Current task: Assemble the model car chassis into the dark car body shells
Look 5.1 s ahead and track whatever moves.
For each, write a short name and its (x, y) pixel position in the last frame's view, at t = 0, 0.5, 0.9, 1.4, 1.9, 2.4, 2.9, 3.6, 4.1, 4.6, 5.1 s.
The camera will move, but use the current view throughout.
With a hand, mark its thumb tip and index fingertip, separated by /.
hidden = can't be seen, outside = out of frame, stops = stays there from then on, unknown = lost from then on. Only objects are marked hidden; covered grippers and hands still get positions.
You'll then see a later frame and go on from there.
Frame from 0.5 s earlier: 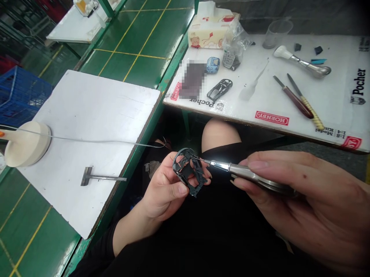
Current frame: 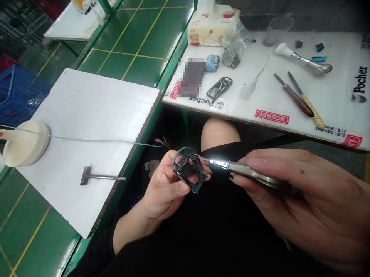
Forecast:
dark model car body shell: (188, 169) (181, 153) (185, 162) (205, 172) (208, 174) (209, 183) (211, 187) (199, 171) (201, 166) (206, 173) (208, 172)
silver metal-handled scraping tool: (243, 170) (299, 114) (269, 107) (267, 104) stops
left hand: (194, 184)/(186, 163) (180, 157)/(184, 141) (177, 165)/(188, 150) (197, 167)/(209, 163) (211, 196)/(206, 163) (213, 212)/(207, 171) (216, 211)/(209, 173) (204, 175)/(204, 163) (203, 170)/(197, 155) (204, 168)/(210, 170) (203, 167)/(206, 177)
right hand: (236, 178)/(236, 164) (278, 131)/(300, 113) (261, 115)/(263, 104) (209, 157)/(202, 146) (203, 189)/(200, 155) (199, 204)/(197, 169) (202, 207)/(199, 173) (209, 163)/(197, 154) (210, 167)/(204, 159) (212, 156)/(205, 155) (211, 156)/(206, 153)

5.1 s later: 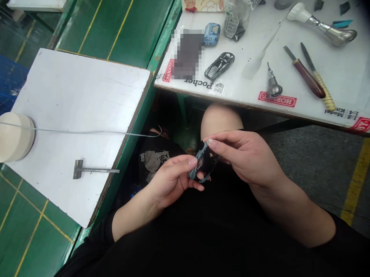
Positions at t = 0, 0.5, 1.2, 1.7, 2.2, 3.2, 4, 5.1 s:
dark model car body shell: (203, 162) (202, 165) (199, 167) (195, 153) (193, 163) (196, 168) (190, 163) outside
left hand: (199, 157)/(202, 167) (198, 157)/(203, 168) (200, 160)/(201, 168) (205, 172)/(198, 169) (202, 181)/(197, 179) (206, 186)/(199, 185) (196, 187)/(188, 158) (12, 216)/(3, 226)
right hand: (207, 145)/(202, 142) (206, 145)/(203, 141) (204, 147)/(203, 143) (191, 166)/(191, 138) (188, 174)/(184, 154) (187, 175)/(185, 156) (198, 141)/(200, 139) unknown

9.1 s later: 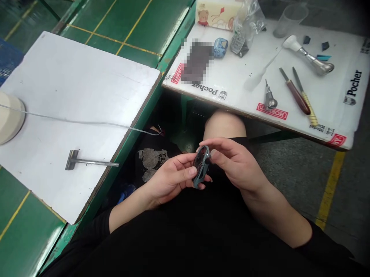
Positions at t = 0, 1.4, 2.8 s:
dark model car body shell: (202, 166) (201, 157) (205, 158)
left hand: (201, 169)/(207, 158) (204, 169)/(197, 152) (205, 170)/(203, 154)
right hand: (208, 153)/(201, 146) (202, 154)/(201, 158) (197, 154)/(195, 146)

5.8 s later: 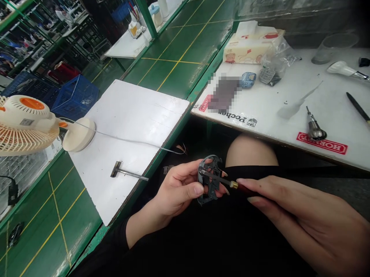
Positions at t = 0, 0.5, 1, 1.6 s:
left hand: (207, 187)/(214, 163) (207, 185)/(215, 168) (207, 187)/(213, 164) (206, 185)/(216, 178)
right hand: (252, 201)/(233, 182) (252, 193)/(233, 178) (247, 197)/(231, 187) (245, 198)/(230, 184)

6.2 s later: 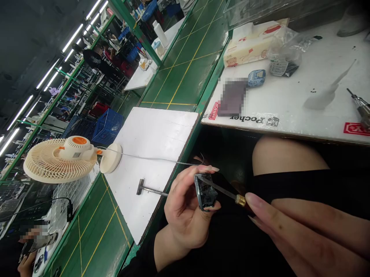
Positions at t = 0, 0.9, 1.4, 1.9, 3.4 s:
dark model car body shell: (205, 191) (206, 185) (231, 175) (244, 185) (258, 202)
left hand: (221, 208)/(196, 172) (215, 193)/(195, 165) (235, 170)/(229, 160) (248, 180)/(248, 169) (266, 200)/(262, 185)

